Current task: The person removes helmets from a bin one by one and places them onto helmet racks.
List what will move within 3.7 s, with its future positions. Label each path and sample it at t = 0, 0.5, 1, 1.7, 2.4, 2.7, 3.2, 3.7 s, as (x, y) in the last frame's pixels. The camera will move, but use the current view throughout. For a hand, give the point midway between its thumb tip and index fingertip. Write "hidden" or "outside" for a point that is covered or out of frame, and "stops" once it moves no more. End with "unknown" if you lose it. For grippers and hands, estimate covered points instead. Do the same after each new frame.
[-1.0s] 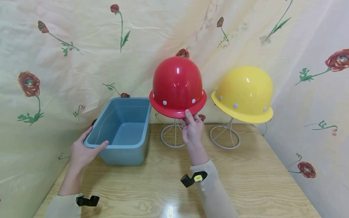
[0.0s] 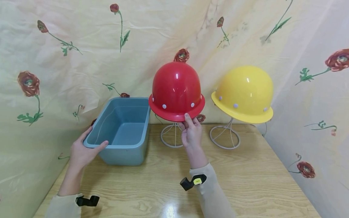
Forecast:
right hand: (191, 111) (192, 112) (190, 114) (187, 117) stops

